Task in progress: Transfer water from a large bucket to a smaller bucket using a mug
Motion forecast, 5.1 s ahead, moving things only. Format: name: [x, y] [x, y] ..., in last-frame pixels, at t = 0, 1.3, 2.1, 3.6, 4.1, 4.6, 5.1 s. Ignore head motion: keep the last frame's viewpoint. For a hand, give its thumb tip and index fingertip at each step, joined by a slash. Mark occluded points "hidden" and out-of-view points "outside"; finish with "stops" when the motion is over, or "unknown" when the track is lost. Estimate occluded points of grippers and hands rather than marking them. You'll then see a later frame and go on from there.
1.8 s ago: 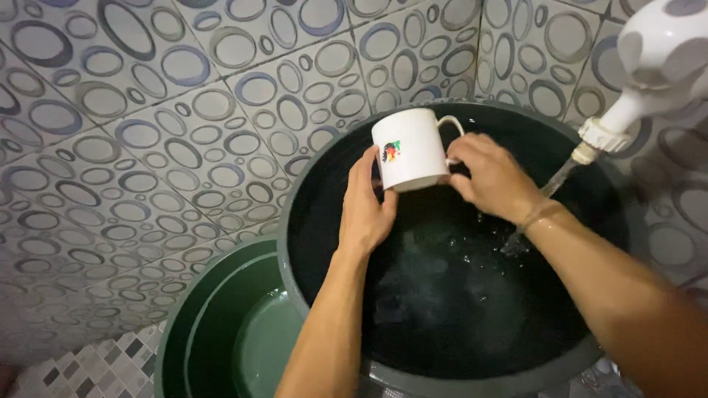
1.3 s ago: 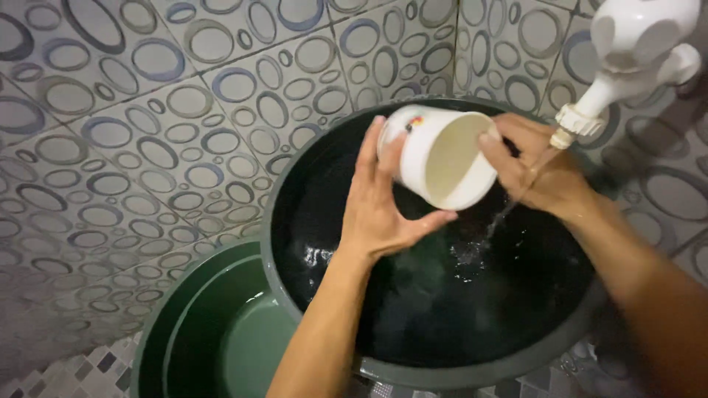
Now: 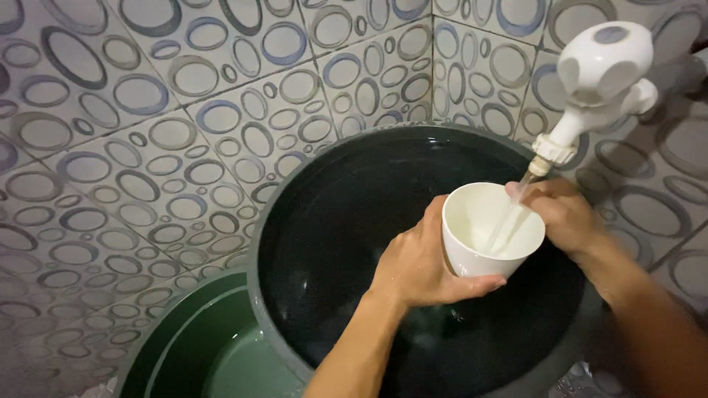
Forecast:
left hand: [496, 285]/[454, 201] [492, 292]/[458, 203] [490, 292]/[448, 207] [488, 293]/[443, 211] [491, 293]/[446, 213] stops
right hand: [511, 190]/[524, 218] [511, 191]/[525, 225] [508, 194]/[519, 225] [505, 194]/[512, 231] [501, 195]/[511, 230] [502, 195]/[518, 232] [502, 198]/[518, 232]

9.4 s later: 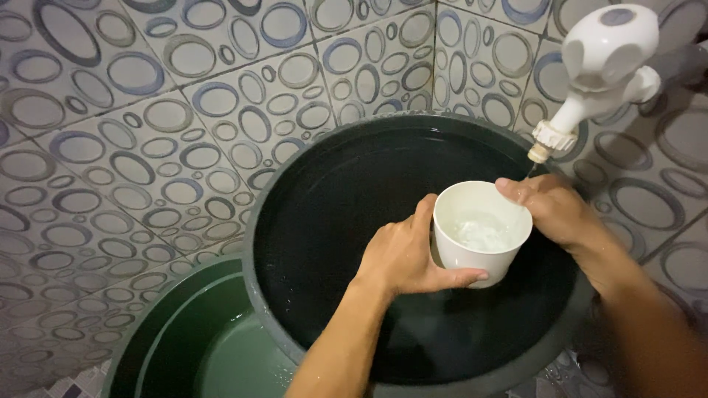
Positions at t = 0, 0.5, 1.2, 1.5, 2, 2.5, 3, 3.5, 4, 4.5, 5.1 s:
left hand: [477, 277]/[433, 200] [479, 277]/[434, 201] [478, 278]/[434, 202] [479, 277]/[434, 203] [476, 278]/[434, 203] [478, 278]/[434, 204] [476, 279]/[434, 204] [491, 276]/[450, 201] [486, 275]/[448, 204] [479, 270]/[448, 200] [488, 288]/[453, 199]
right hand: [500, 185]/[510, 226] [501, 184]/[507, 218] [501, 184]/[497, 217] [500, 186]/[503, 219] [499, 187]/[496, 218] [499, 186]/[499, 219] [500, 187]/[504, 219] [500, 192]/[520, 233] [533, 219]/[479, 184] [495, 279]/[457, 202] [502, 282]/[462, 198]

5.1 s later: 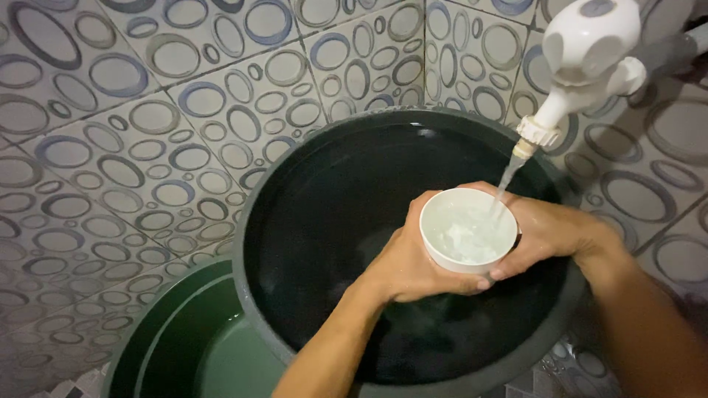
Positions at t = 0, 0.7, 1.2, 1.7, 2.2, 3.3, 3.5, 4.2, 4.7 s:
left hand: [478, 287]/[444, 196] [483, 283]/[443, 203] [482, 283]/[443, 200] [480, 285]/[440, 203] [476, 287]/[436, 204] stops

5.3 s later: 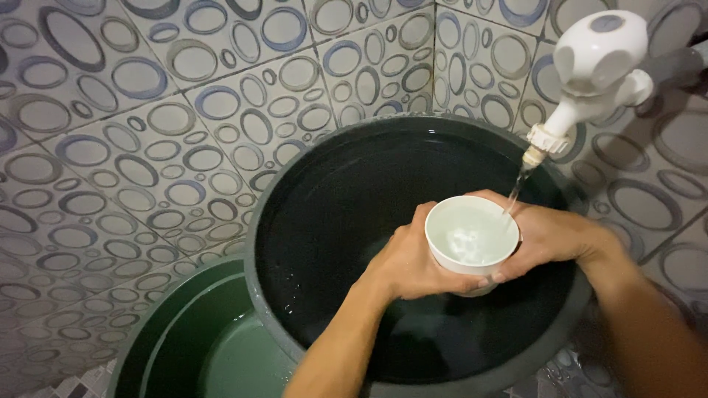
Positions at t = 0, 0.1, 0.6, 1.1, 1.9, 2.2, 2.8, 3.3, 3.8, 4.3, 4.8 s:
white plastic mug: [471, 242] [472, 242] [472, 242] [471, 242] [471, 243] [471, 243] [469, 242] [472, 242] [476, 233] [386, 214] [190, 263]
left hand: [480, 286]/[444, 215] [479, 286]/[443, 211] [479, 285]/[443, 212] [480, 287]/[444, 211] [481, 286]/[442, 210] [481, 286]/[444, 211] [479, 284]/[441, 215] [479, 282]/[442, 212] [459, 285]/[434, 226] [280, 245]/[279, 232] [187, 367]/[187, 357]
right hand: [494, 282]/[458, 208] [496, 282]/[460, 208] [494, 283]/[458, 208] [495, 281]/[459, 207] [496, 282]/[460, 208] [494, 282]/[460, 207] [493, 282]/[458, 209] [494, 278]/[461, 200] [492, 261]/[471, 192] [385, 235]/[391, 170] [166, 287]/[191, 215]

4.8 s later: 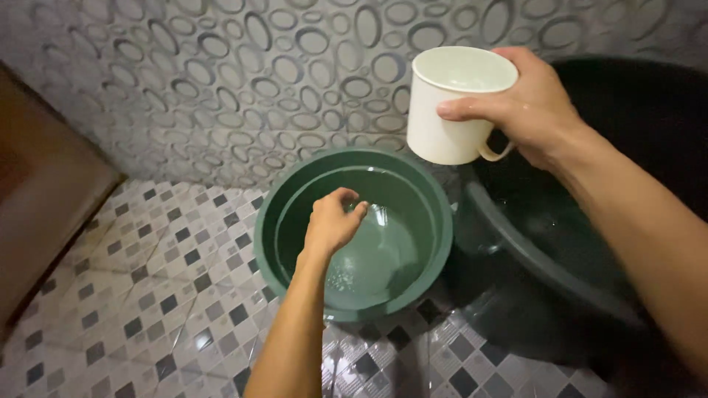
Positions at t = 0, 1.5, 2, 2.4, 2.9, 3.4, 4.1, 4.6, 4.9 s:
white plastic mug: [458, 105] [395, 160] [394, 160] [393, 156] [394, 149] [396, 143] [396, 141] stops
left hand: [364, 205]/[358, 199] [340, 266]/[335, 262] [340, 275]/[335, 272] [338, 278]/[333, 272] stops
right hand: [444, 113]/[471, 63] [380, 180]/[409, 125] [381, 185]/[407, 125] [383, 183]/[405, 120] [386, 183]/[402, 119] [392, 181]/[402, 112] [400, 177]/[400, 107] [396, 170]/[394, 105] [399, 166]/[391, 104]

